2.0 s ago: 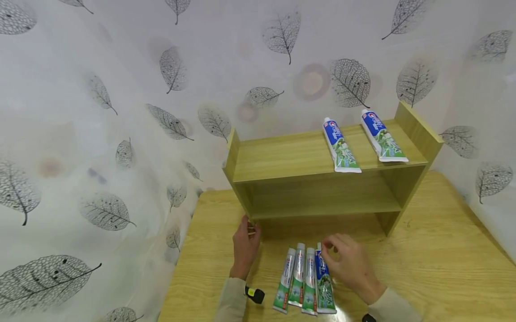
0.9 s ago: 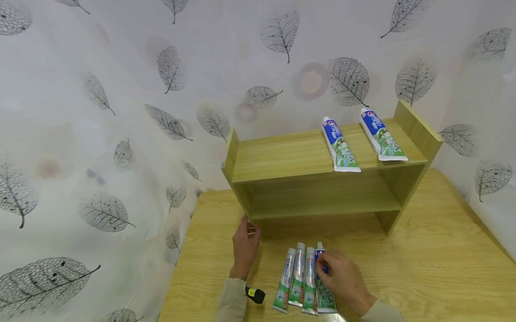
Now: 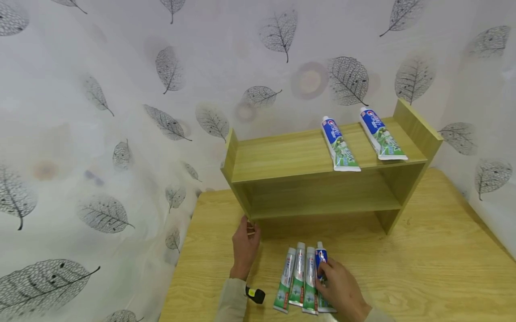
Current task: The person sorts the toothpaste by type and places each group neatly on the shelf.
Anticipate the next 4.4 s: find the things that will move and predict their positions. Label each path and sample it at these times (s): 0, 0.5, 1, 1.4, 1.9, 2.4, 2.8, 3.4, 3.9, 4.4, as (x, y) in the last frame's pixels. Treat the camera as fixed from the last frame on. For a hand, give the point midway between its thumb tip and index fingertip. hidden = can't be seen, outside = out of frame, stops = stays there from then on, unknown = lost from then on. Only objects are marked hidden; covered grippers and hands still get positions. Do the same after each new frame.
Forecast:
blue and green toothpaste tube: (324, 279) (324, 279) (324, 278) (323, 278) (321, 276) (324, 273) (328, 268) (330, 260) (328, 248) (323, 231)
right hand: (317, 281) (318, 287) (316, 285) (319, 284) (321, 288) (324, 286) (328, 281) (333, 275) (331, 265) (326, 249)

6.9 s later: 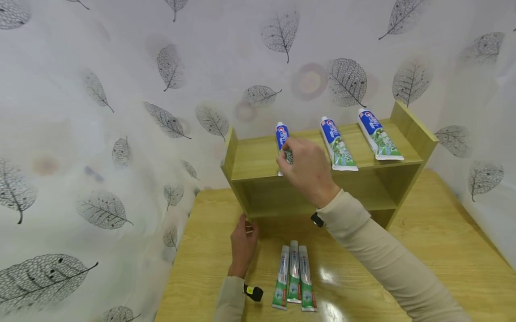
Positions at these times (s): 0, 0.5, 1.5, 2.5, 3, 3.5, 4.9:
right hand: (282, 153) (281, 153) (279, 154) (291, 166) (299, 198) (299, 216) (305, 267)

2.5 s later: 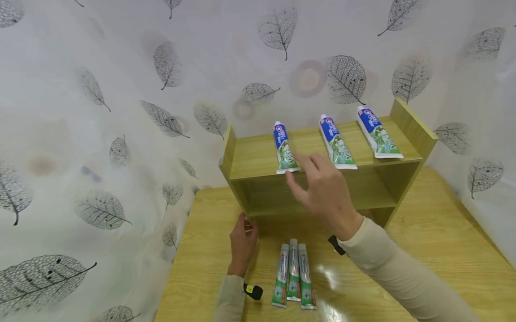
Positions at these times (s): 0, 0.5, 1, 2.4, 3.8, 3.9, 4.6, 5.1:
silver and green toothpaste tube: (306, 277) (306, 277) (306, 277) (306, 277) (304, 272) (304, 271) (311, 259) (320, 250)
right hand: (289, 165) (297, 197) (298, 215) (305, 265) (303, 282) (304, 282) (313, 272) (323, 267)

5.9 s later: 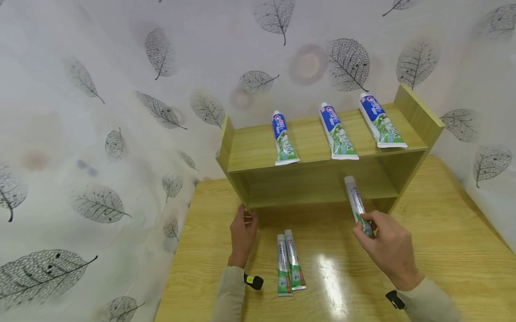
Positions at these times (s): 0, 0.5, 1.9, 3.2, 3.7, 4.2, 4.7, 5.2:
silver and green toothpaste tube: (359, 208) (375, 193) (371, 176) stops
right hand: (363, 223) (379, 208) (371, 180) (346, 202) (325, 220) (307, 237) (296, 255) (293, 263)

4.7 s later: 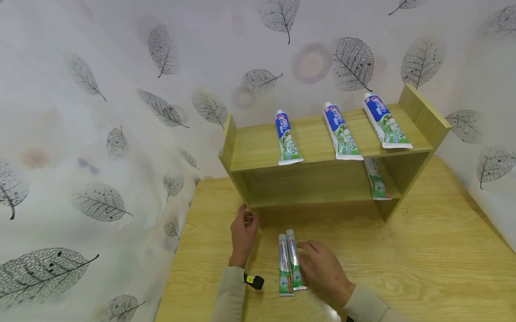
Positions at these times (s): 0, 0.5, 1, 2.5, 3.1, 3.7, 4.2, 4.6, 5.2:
silver and green toothpaste tube: (295, 260) (295, 260) (294, 260) (293, 260) (298, 256) (304, 247) (310, 241) (325, 227) (335, 203)
right hand: (298, 255) (295, 263) (296, 268) (298, 275) (306, 271) (310, 262) (316, 257) (330, 243) (340, 216)

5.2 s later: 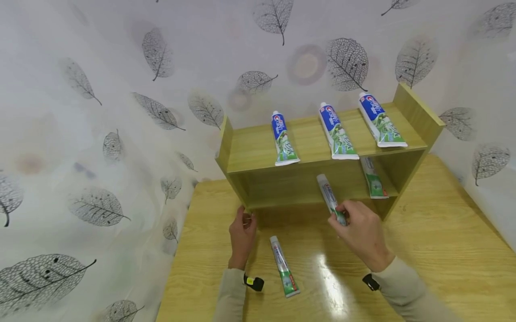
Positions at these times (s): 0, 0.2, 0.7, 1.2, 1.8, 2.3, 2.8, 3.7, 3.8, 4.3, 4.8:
silver and green toothpaste tube: (332, 202) (332, 198) (334, 185) (337, 180) stops
right hand: (337, 215) (337, 211) (336, 194) (339, 185) (337, 183) (331, 189) (318, 206) (295, 236) (294, 239) (289, 251) (286, 262)

